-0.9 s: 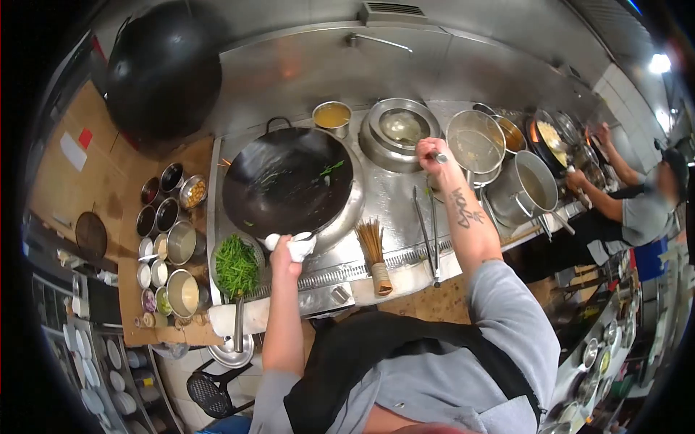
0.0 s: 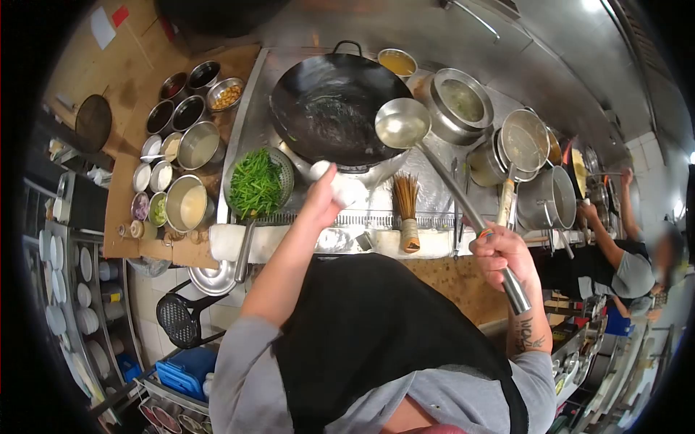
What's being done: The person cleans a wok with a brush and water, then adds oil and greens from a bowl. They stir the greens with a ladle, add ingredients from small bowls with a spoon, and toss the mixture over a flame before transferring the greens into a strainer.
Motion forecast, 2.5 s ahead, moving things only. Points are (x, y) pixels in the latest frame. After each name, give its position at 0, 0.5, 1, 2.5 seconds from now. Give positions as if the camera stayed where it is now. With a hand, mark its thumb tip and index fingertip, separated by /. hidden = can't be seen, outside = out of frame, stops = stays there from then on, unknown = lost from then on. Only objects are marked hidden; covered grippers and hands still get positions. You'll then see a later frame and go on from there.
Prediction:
long steel ladle: (447, 182) (451, 108) (482, 115) (477, 140)
white cloth: (343, 188) (332, 198) (287, 271) (301, 250)
left hand: (334, 166)/(346, 171) (324, 186)/(332, 186) (271, 270)/(281, 260) (290, 244)/(298, 238)
right hand: (487, 237)/(472, 221) (450, 159)/(453, 145) (482, 112)/(484, 116) (483, 224)/(489, 202)

